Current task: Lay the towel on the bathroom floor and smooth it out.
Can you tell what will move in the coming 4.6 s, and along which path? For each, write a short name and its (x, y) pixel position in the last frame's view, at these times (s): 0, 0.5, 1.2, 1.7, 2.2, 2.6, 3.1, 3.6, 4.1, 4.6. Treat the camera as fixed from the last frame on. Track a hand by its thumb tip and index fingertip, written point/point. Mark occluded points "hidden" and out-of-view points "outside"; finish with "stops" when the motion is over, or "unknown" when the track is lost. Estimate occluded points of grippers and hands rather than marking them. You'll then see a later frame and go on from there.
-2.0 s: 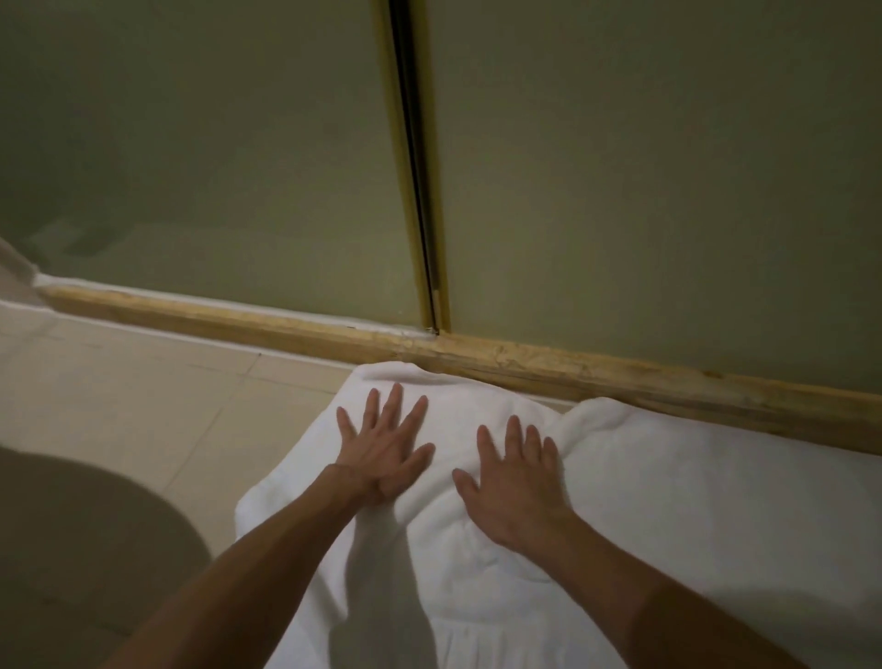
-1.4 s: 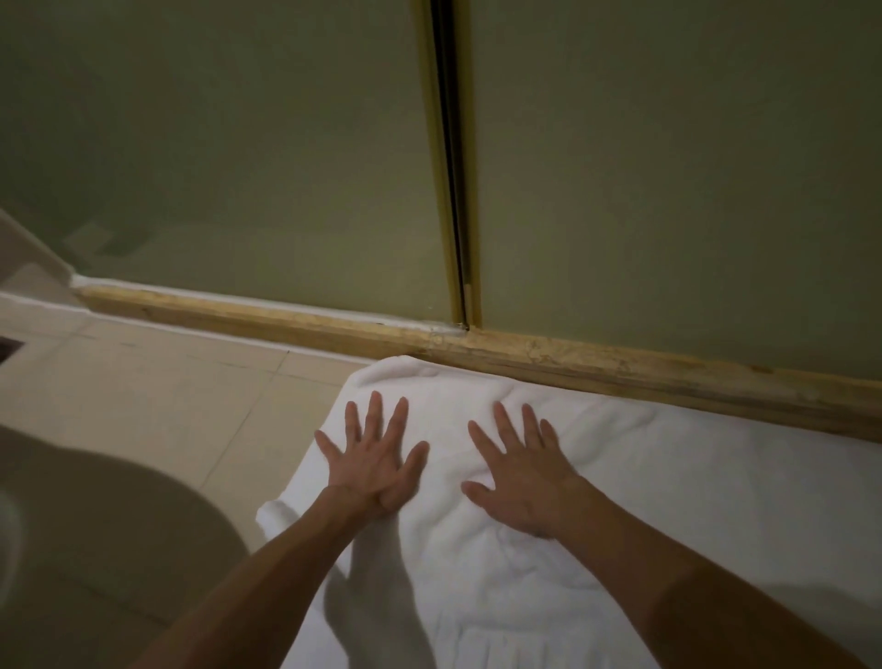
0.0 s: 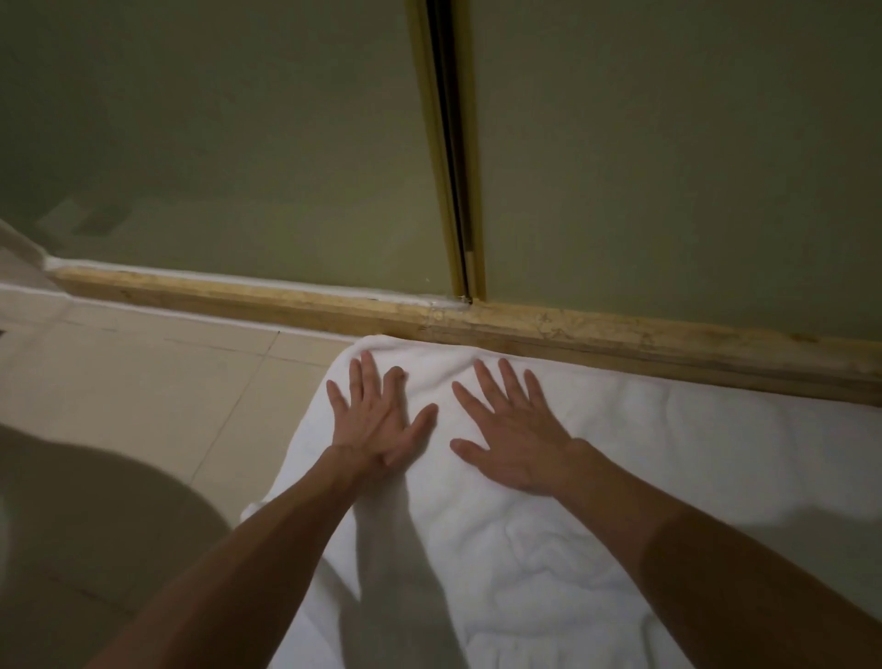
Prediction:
white towel with embossed logo: (579, 572) (609, 592) outside outside outside outside outside outside outside (654, 661)
left hand: (433, 405)/(400, 367) (432, 441)/(410, 387) outside/(300, 575) outside/(295, 598) outside/(265, 662) outside/(312, 639) outside/(312, 654) outside/(268, 654) outside/(366, 621) outside/(400, 604)
right hand: (451, 435)/(454, 377) (442, 517)/(440, 442) outside/(392, 622) outside/(396, 619) outside/(400, 616) outside/(398, 627) outside/(400, 646) outside/(418, 640) outside/(465, 607) outside/(482, 612)

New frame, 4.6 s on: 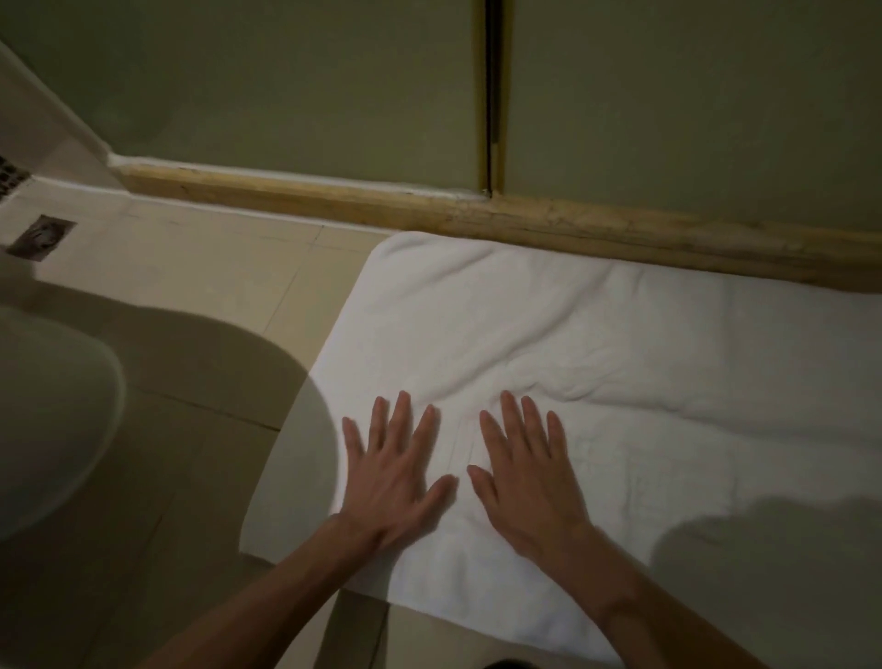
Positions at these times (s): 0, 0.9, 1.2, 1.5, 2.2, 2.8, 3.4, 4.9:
white towel with embossed logo: (606, 425) (602, 416) (598, 388) (608, 375) (610, 373) (612, 374) (620, 382) (638, 417)
left hand: (453, 470)/(431, 405) (730, 398)/(736, 335) (796, 377)/(803, 322) (792, 379)/(799, 324) (836, 376)/(841, 322) (864, 377)/(872, 323) (880, 379)/outside outside
right hand: (473, 460)/(490, 410) (759, 412)/(796, 366) (804, 363)/(835, 326) (804, 355)/(837, 319) (838, 328)/(859, 300) (875, 331)/outside outside (874, 498)/outside

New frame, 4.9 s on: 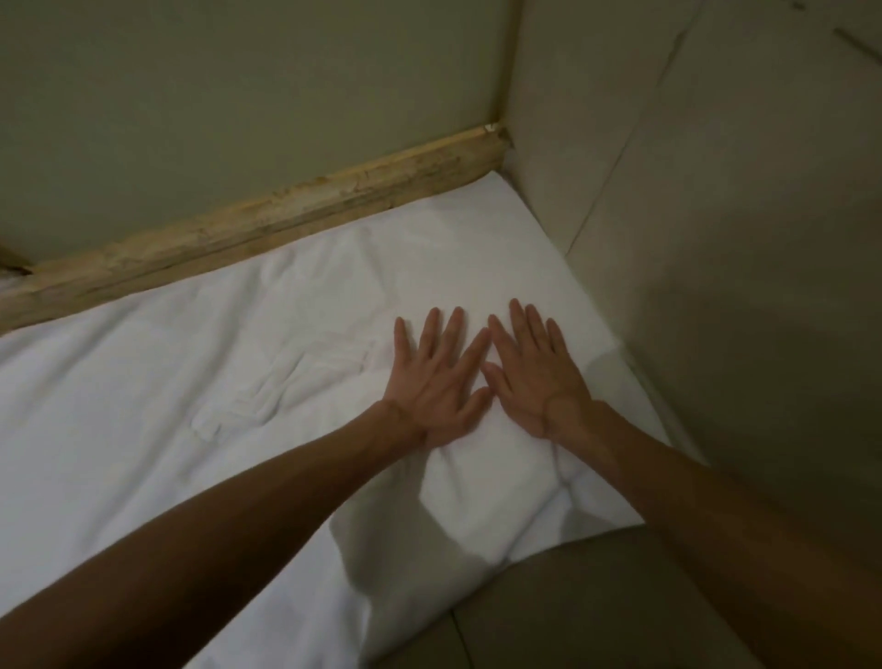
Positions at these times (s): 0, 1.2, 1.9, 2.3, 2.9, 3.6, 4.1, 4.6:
white towel with embossed logo: (296, 414) (291, 426) (284, 424) (290, 426) (291, 422) (287, 427) (286, 432) (294, 430)
left hand: (496, 383)/(486, 322) (565, 499)/(564, 422) (596, 520)/(602, 446) (568, 535)/(572, 448) (569, 531)/(571, 447) (510, 487)/(488, 406) (409, 491)/(381, 415) (379, 501)/(353, 435)
right hand: (488, 359)/(497, 313) (559, 492)/(587, 428) (590, 482)/(609, 426) (570, 472)/(579, 417) (584, 470)/(599, 415) (544, 460)/(561, 402) (475, 466)/(489, 400) (413, 485)/(425, 419)

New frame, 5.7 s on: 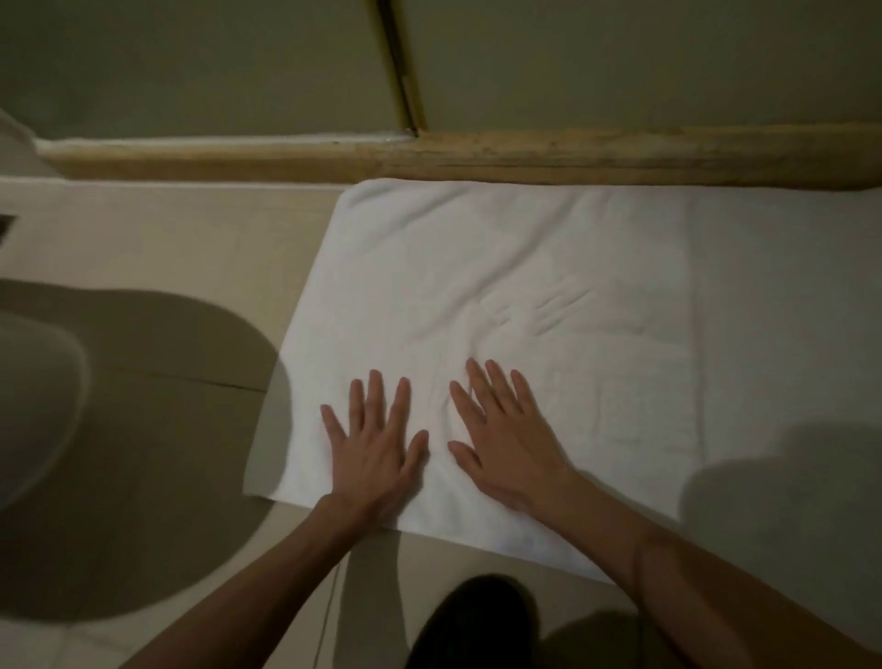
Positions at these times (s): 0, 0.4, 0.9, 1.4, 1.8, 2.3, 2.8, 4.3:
white towel with embossed logo: (565, 342) (570, 342) (568, 339) (559, 329) (561, 323) (539, 327) (569, 339) (545, 343)
left hand: (423, 428)/(398, 376) (397, 410)/(369, 362) (378, 400)/(348, 354) (404, 364)/(382, 319) (433, 303)/(419, 261) (450, 278)/(443, 237) (582, 256)/(591, 214) (402, 222)/(391, 191)
right hand: (451, 438)/(458, 378) (435, 426)/(445, 370) (423, 430)/(437, 378) (419, 365)/(429, 314) (441, 339)/(448, 308) (473, 271)/(489, 235) (586, 239)/(597, 199) (564, 241)/(582, 205)

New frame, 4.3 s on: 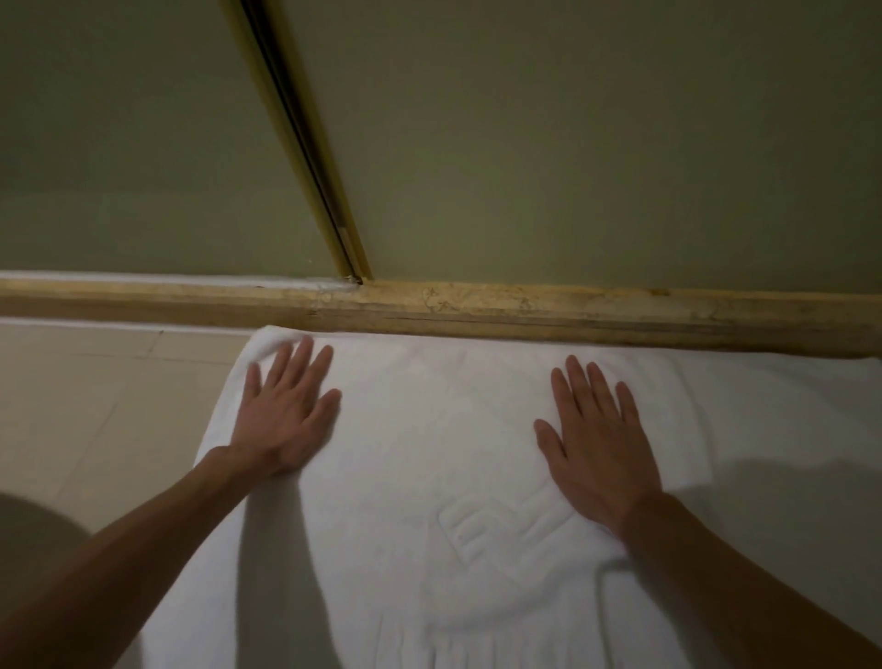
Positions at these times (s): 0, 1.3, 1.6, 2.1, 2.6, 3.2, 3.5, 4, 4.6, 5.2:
white towel with embossed logo: (531, 566) (556, 586) (557, 584) (547, 579) (549, 573) (557, 597) (550, 593) (552, 594) (551, 593) (554, 631)
left hand: (334, 389)/(323, 342) (538, 543)/(518, 456) (532, 544)/(513, 458) (433, 515)/(417, 438) (258, 510)/(244, 444) (399, 592)/(391, 486) outside/(485, 561) outside/(503, 614) outside/(220, 579) outside
right hand: (542, 418)/(558, 366) (539, 505)/(556, 435) (536, 509)/(553, 440) (536, 512)/(553, 441) (537, 515)/(553, 440) (519, 564)/(535, 488) (535, 636)/(558, 550) outside/(565, 596) outside/(561, 604) outside

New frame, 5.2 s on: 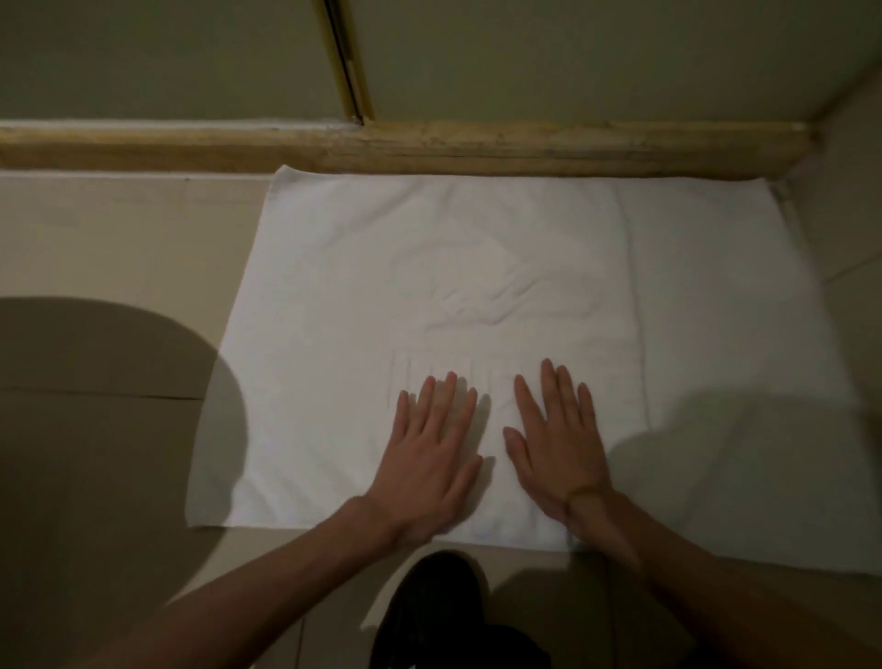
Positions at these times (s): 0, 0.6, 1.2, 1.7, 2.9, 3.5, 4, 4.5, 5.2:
left hand: (480, 452)/(474, 387) (518, 473)/(503, 410) (400, 463)/(396, 407) (283, 453)/(275, 407) (576, 455)/(579, 402) (592, 464)/(575, 409) (579, 467)/(574, 409) (568, 399)/(556, 345) (554, 361)/(536, 315)
right hand: (506, 421)/(523, 373) (516, 461)/(533, 411) (512, 457)/(528, 413) (512, 457)/(528, 412) (572, 459)/(587, 409) (611, 475)/(624, 427) (798, 493)/(816, 464) (588, 360)/(597, 316) (639, 339)/(656, 301)

